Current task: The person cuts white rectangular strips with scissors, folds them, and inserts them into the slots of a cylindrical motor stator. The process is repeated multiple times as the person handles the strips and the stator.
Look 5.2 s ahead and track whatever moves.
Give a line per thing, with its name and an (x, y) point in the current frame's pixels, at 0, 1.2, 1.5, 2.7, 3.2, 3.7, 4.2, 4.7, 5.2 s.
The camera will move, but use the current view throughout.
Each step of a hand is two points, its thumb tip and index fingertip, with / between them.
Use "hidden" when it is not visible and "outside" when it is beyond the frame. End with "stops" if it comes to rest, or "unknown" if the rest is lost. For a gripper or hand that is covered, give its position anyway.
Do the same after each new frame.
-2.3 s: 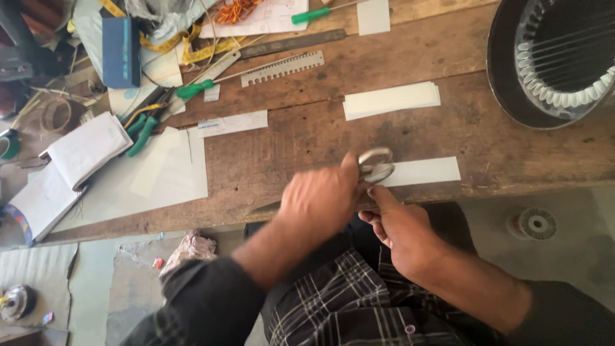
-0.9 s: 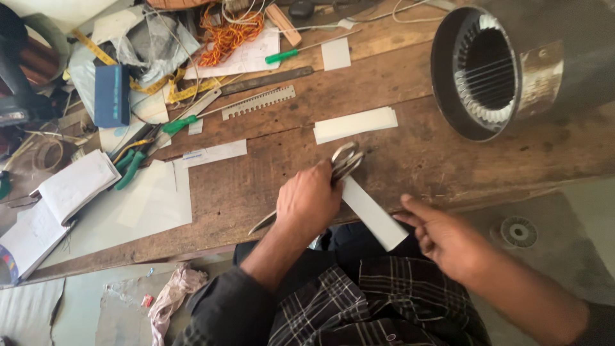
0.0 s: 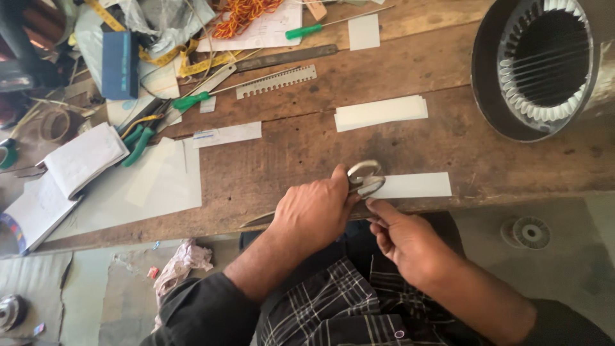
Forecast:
large metal scissors: (322, 197) (312, 181) (313, 181) (359, 173) (363, 187) (256, 163) (240, 157) stops
white rectangular strip: (407, 185) (404, 185) (397, 186) (386, 194) (401, 198) (370, 194) (379, 194) (383, 213) (352, 156)
left hand: (354, 195)/(336, 181) (347, 176)/(330, 156) (361, 183)/(330, 162) (402, 172)/(379, 157) (399, 183)/(384, 162) (278, 163)/(266, 141) (400, 209)/(398, 186) (404, 242)/(410, 205) (388, 175)/(382, 140)
right hand: (373, 204)/(373, 211) (368, 201)/(369, 219) (394, 201)/(394, 211) (414, 195)/(420, 213) (417, 197)/(416, 213) (414, 191)/(416, 207) (422, 197)/(412, 210) (427, 219)/(420, 223) (572, 181)/(550, 186)

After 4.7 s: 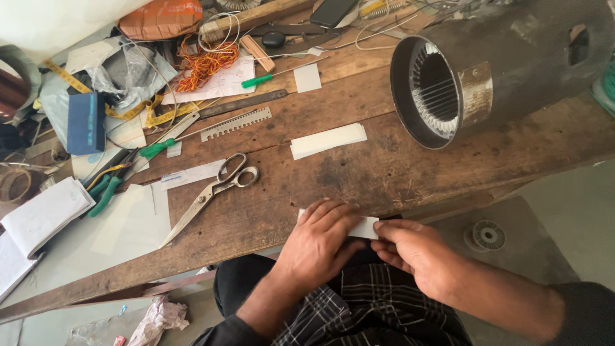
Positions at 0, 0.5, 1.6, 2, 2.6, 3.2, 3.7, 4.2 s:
white rectangular strip: (341, 224) (306, 178) (310, 179) (310, 179) (310, 179) (317, 172) (330, 170) (389, 188)
cylindrical motor stator: (500, 75) (500, 75) (543, 102) (546, 124) (525, 95) (515, 106) (520, 97) (520, 97)
left hand: (359, 244)/(359, 211) (338, 189)/(330, 161) (489, 163)/(473, 174) (498, 195)/(481, 207) (483, 136)/(466, 165) (329, 176)/(321, 157) (334, 164)/(324, 156) (387, 179)/(391, 169)
right hand: (380, 225)/(376, 230) (483, 177)/(470, 184) outside outside outside/(609, 70) outside/(609, 83) outside/(610, 24) (416, 178)/(414, 177)

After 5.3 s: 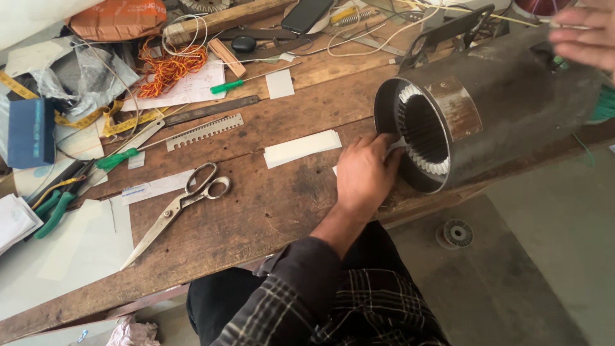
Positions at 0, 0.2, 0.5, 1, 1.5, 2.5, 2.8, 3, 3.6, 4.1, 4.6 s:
white rectangular strip: (375, 154) (375, 155) (375, 157) (384, 153) (393, 149) (399, 146) (396, 147) (402, 146) hidden hidden hidden
cylindrical motor stator: (485, 108) (485, 108) (477, 110) (474, 110) (476, 111) (471, 109) (476, 111) (476, 112) (476, 115) (473, 114) (426, 133)
white rectangular strip: hidden hidden hidden hidden hidden hidden hidden hidden hidden (303, 147) (285, 162)
left hand: (400, 150)/(393, 137) (399, 148)/(395, 139) (400, 149)/(400, 142) (394, 161)/(399, 143) (385, 163)/(386, 143) (393, 155)/(395, 142) (392, 158)/(387, 146) (398, 153)/(395, 144) (395, 151)/(396, 147) (308, 176)/(289, 152) (302, 218)/(275, 184)
right hand: outside/(539, 14) (514, 21)/(511, 33) (467, 39)/(474, 46) (469, 40)/(467, 51) (471, 45)/(473, 60) (468, 41)/(463, 59) (468, 39)/(471, 53) (469, 39)/(475, 51) (471, 43)/(476, 60) (471, 46)/(474, 48) (341, 173)/(336, 198)

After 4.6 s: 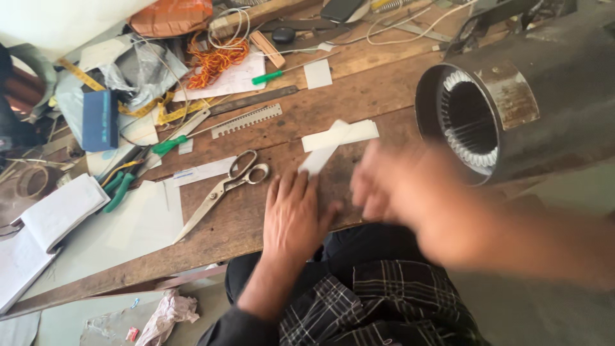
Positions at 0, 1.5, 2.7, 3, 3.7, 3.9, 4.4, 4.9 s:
white rectangular strip: (322, 151) (362, 256) (368, 260) (369, 261) (371, 259) (370, 258) (368, 253) (370, 250)
left hand: (337, 206)/(312, 173) (330, 241)/(329, 239) (329, 242)/(328, 243) (330, 240)/(327, 240) (332, 242)/(327, 241) (332, 243)/(329, 243) (328, 239)/(326, 239) (328, 236)/(324, 230)
right hand: (380, 162)/(374, 187) (345, 239)/(341, 243) (342, 243)/(338, 245) (343, 243)/(339, 245) (343, 246)/(343, 246) (342, 244)/(343, 245) (340, 240)/(342, 240) (343, 235)/(342, 235)

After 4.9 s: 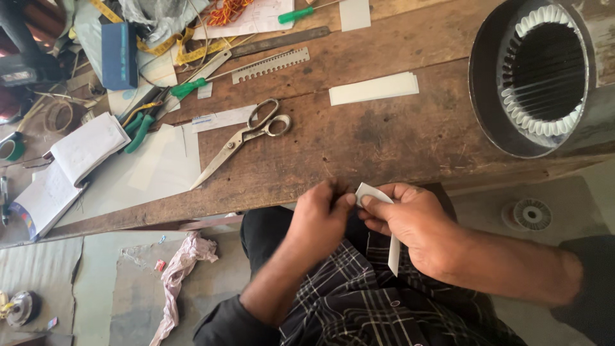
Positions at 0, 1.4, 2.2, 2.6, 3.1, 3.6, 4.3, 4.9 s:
white rectangular strip: (393, 217) (381, 206) (392, 213) (390, 217) (394, 214) (396, 210) stops
left hand: (349, 198)/(345, 192) (348, 184)/(345, 177) (351, 189)/(351, 193) (354, 188)/(352, 188) (353, 189)/(352, 195) (351, 193)/(348, 195) (352, 187)/(345, 181) (354, 189)/(351, 191)
right hand: (366, 198)/(365, 198) (366, 170)/(354, 184) (367, 192)/(363, 194) (365, 193)/(363, 195) (368, 193)/(363, 194) (366, 194)/(364, 193) (368, 191)/(366, 190) (370, 185)/(366, 186)

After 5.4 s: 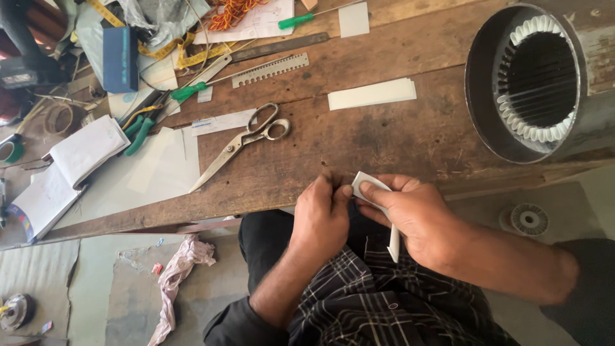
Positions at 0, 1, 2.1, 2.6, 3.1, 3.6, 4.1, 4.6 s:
large metal scissors: (237, 143) (237, 143) (268, 147) (357, 170) (357, 164) (352, 161) (347, 145) (360, 149)
white rectangular strip: (392, 205) (331, 231) (365, 185) (374, 184) (377, 196) (373, 197) (381, 210) (382, 194)
left hand: (345, 186)/(339, 185) (338, 186)/(335, 182) (288, 151)/(265, 124) (387, 162)/(370, 153) (394, 161)/(372, 151) (385, 163)/(371, 149) (384, 152)/(360, 145) (404, 158)/(376, 138)
right hand: (366, 185)/(358, 186) (375, 188)/(370, 195) (406, 170)/(393, 181) (408, 172)/(395, 185) (409, 178)/(395, 187) (409, 177)/(395, 188) (409, 178)/(396, 189) (402, 184)/(392, 197)

